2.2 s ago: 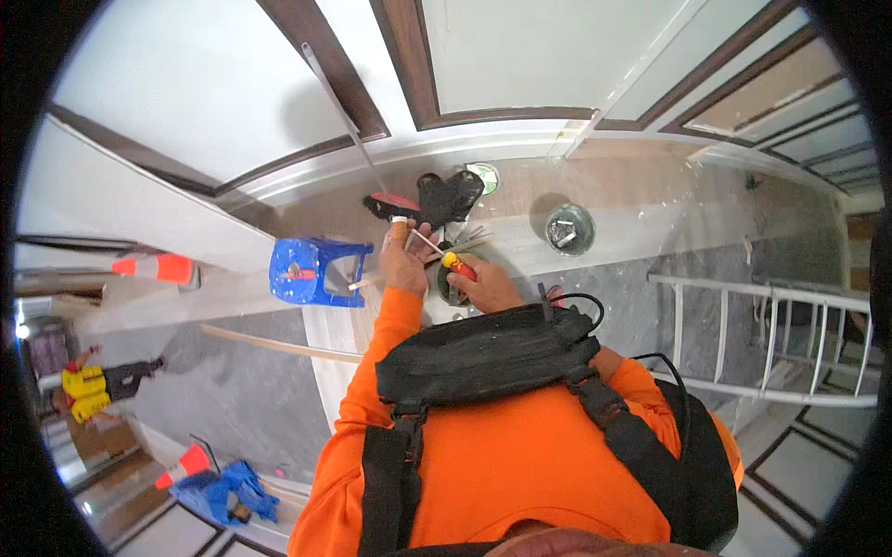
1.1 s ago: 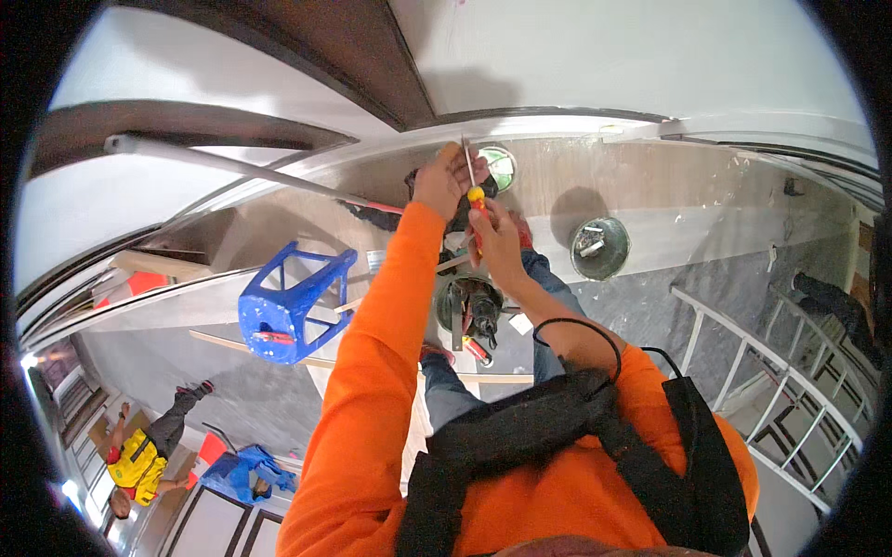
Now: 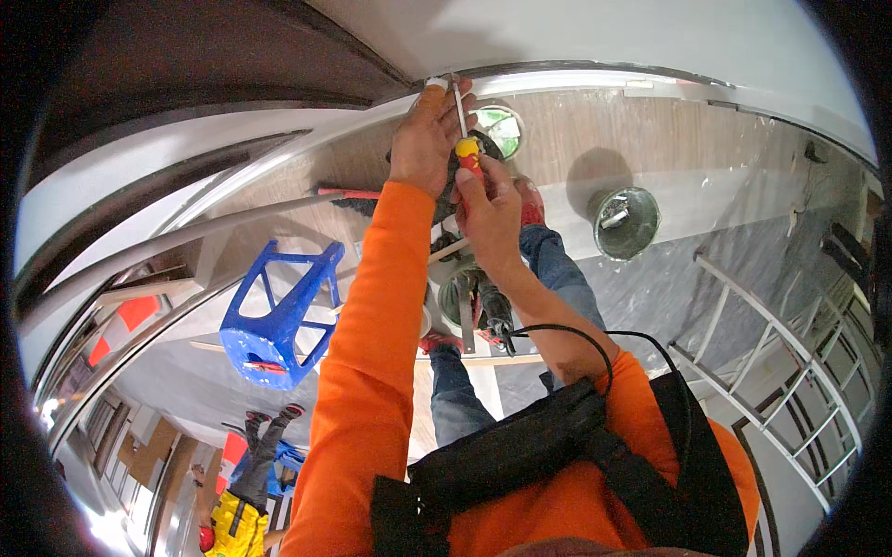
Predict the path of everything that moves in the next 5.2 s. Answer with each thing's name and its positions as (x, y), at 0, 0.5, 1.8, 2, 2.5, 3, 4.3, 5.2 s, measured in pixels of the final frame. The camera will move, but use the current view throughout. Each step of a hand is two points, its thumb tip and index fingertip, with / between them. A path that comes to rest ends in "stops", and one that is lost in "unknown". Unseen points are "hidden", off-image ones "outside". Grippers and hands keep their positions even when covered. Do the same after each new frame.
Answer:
red and yellow screwdriver: (467, 148) (466, 148) (456, 143) (463, 134) (470, 134) (464, 135) (454, 138) (454, 134)
left hand: (431, 88)/(451, 82) (438, 123)/(464, 119) (449, 111)/(468, 113) (457, 103)/(474, 105) (460, 105)/(475, 108) (459, 102)/(469, 102) (460, 100)/(462, 94) (456, 95)/(462, 93)
right hand: (459, 173)/(464, 162) (462, 169)/(472, 153) (457, 167)/(477, 136) (479, 153)/(457, 140) (472, 154)/(461, 145) (463, 157)/(475, 137) (462, 162)/(457, 146) (478, 155)/(451, 151)

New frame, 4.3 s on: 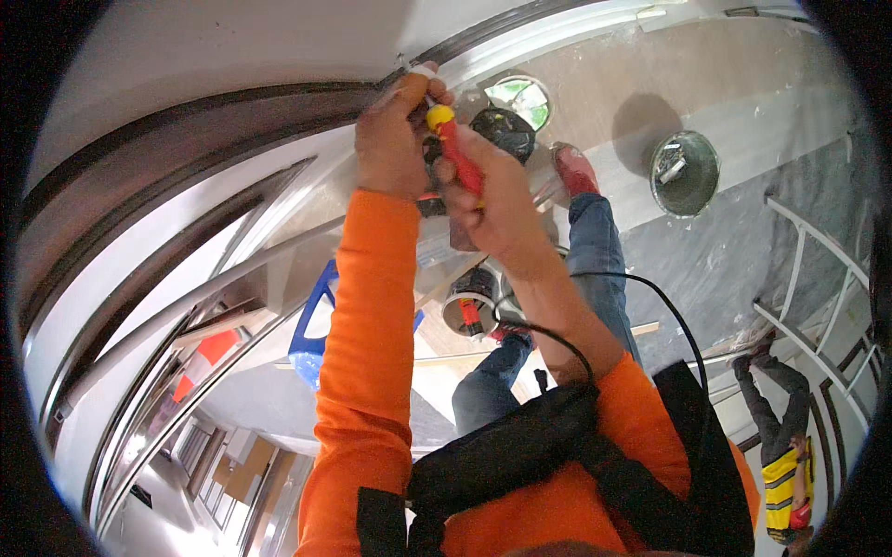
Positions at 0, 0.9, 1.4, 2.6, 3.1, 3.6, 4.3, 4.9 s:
red and yellow screwdriver: (442, 121) (440, 117) (436, 115) (442, 111) (437, 116) (433, 115) (434, 115) (455, 108)
left hand: (430, 80)/(438, 72) (424, 76)/(439, 70) (419, 77)/(430, 71) (423, 70)/(429, 61) (419, 65)/(424, 56) (400, 77)/(416, 66) (444, 332)/(445, 323) (453, 353)/(455, 342)
right hand: (454, 146)/(453, 128) (472, 133)/(446, 136) (474, 131)/(443, 136) (462, 122)/(454, 117) (455, 129)/(454, 114) (461, 135)/(444, 133) (462, 111)/(421, 121) (482, 105)/(442, 113)

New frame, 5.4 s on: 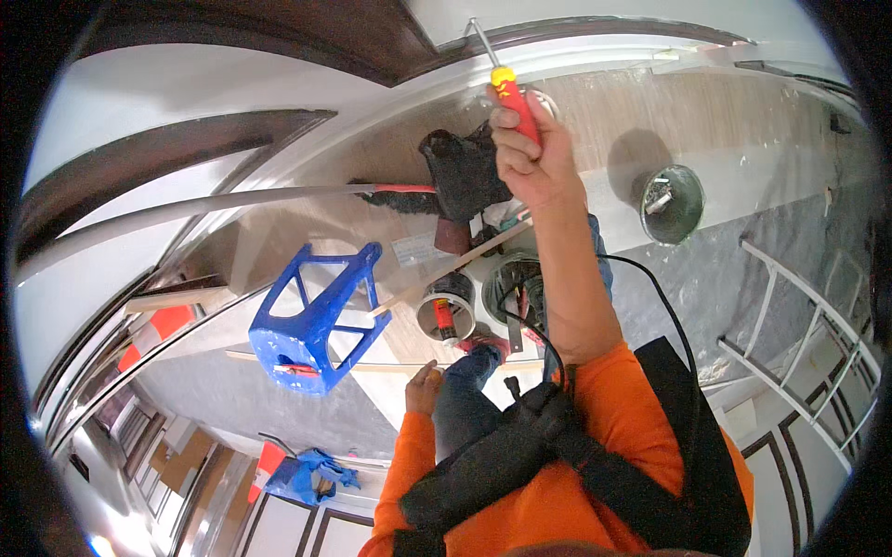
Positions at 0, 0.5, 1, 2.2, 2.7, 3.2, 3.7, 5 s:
red and yellow screwdriver: (505, 82) (515, 60) (518, 94) (498, 94) (496, 94) (491, 91) (487, 99) (715, 173)
left hand: (434, 374)/(435, 364) (434, 401)/(436, 391) (432, 313)/(441, 307) (486, 58)/(476, 44) (469, 54)/(473, 46) (455, 41)/(462, 38) (463, 50)/(468, 49) (510, 69)/(496, 77)
right hand: (536, 90)/(502, 94) (479, 56)/(492, 42) (501, 107)/(514, 92) (488, 111)/(499, 92) (496, 131)/(511, 94) (501, 115)/(497, 104) (511, 122)/(487, 124) (718, 189)/(708, 179)

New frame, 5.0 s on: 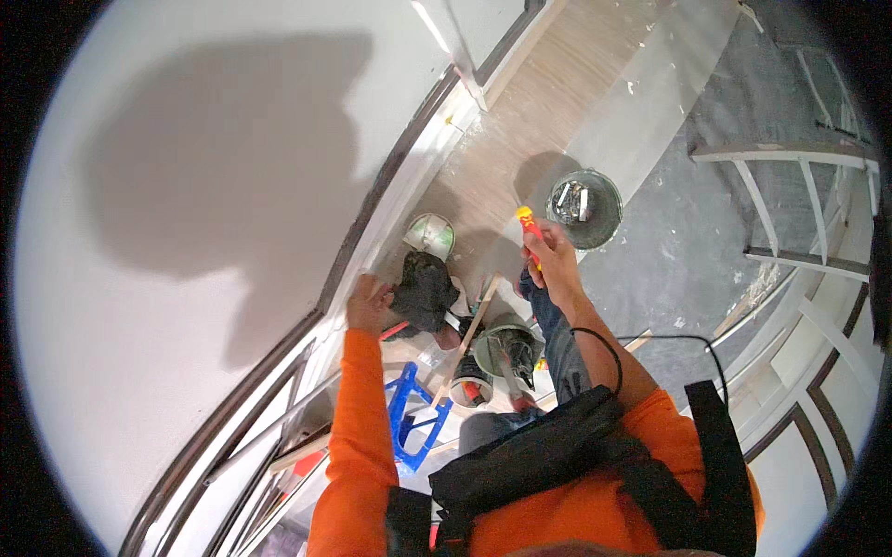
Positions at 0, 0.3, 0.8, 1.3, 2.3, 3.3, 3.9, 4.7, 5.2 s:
red and yellow screwdriver: (525, 217) (521, 184) (545, 193) (484, 156) (463, 114) (473, 106) (470, 104) (481, 97) (467, 100)
left hand: (360, 278)/(366, 272) (453, 198)/(456, 193) (438, 159)/(445, 146) (444, 112)/(446, 117) (445, 93)/(449, 99) (454, 89)/(462, 86) (446, 83)/(454, 83) (448, 77)/(460, 80) (440, 73)/(449, 76)
right hand: (530, 234)/(527, 223) (528, 206)/(529, 192) (551, 216)/(552, 203) (508, 165)/(508, 158) (474, 128)/(477, 119) (487, 123)/(494, 105) (497, 114)/(482, 132) (503, 122)/(518, 92) (493, 106)/(470, 126)

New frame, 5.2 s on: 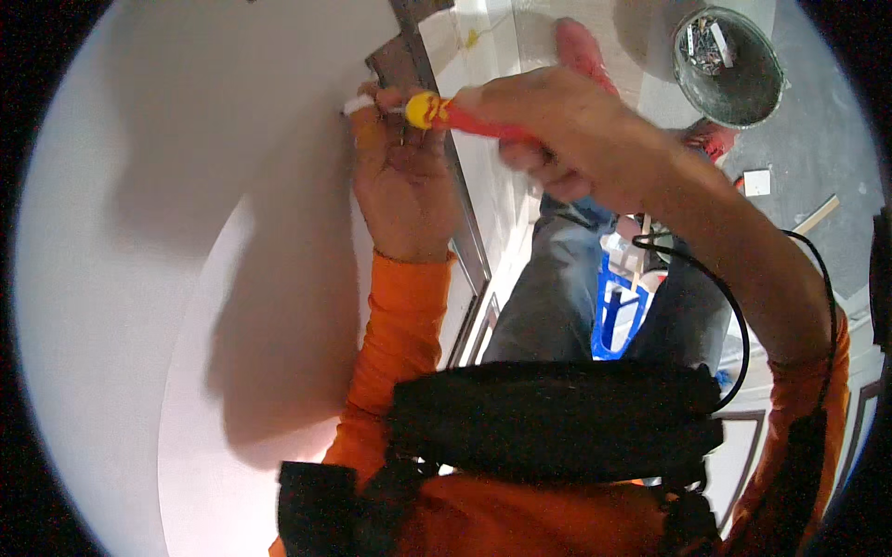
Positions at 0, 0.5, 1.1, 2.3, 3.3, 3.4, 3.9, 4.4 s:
red and yellow screwdriver: (431, 111) (435, 98) (425, 104) (441, 95) (450, 93) (458, 93) (467, 103) (463, 104)
left hand: (358, 112)/(377, 84) (383, 136)/(423, 104) (359, 134)/(370, 115) (387, 107)/(405, 87) (404, 100)/(411, 80) (401, 101)/(416, 77) (415, 102)/(431, 84) (410, 107)/(427, 89)
right hand: (468, 111)/(470, 143) (462, 87)/(476, 103) (452, 77)/(457, 79) (509, 73)/(496, 62) (529, 68)/(507, 69) (530, 81)/(516, 71) (542, 98)/(523, 89) (538, 97)/(518, 91)

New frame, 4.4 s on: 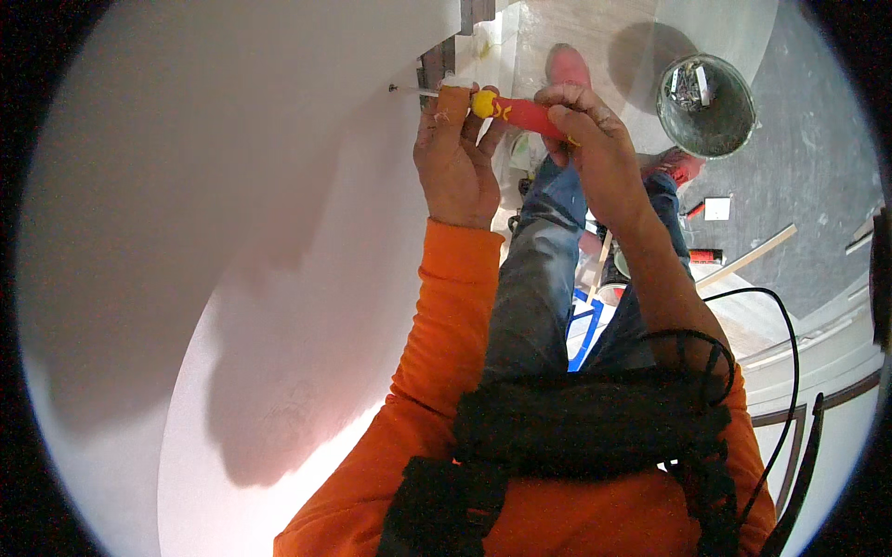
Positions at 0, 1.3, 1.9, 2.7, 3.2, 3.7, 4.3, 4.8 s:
red and yellow screwdriver: (489, 104) (484, 92) (480, 101) (495, 176) hidden hidden (506, 204) hidden
left hand: (443, 98)/(457, 85) (423, 90)/(444, 74) (434, 92)/(464, 79) (470, 151)/(481, 150) (488, 203)/(497, 184) (502, 204)/(502, 182) (494, 191)/(499, 174) (481, 196)/(485, 181)
right hand: (556, 109)/(537, 102) (568, 100)/(544, 87) (573, 96)/(545, 86) (480, 84)/(482, 87) (387, 77)/(401, 101) (400, 81)/(407, 79) (402, 66)/(406, 61) (367, 84)/(369, 78)

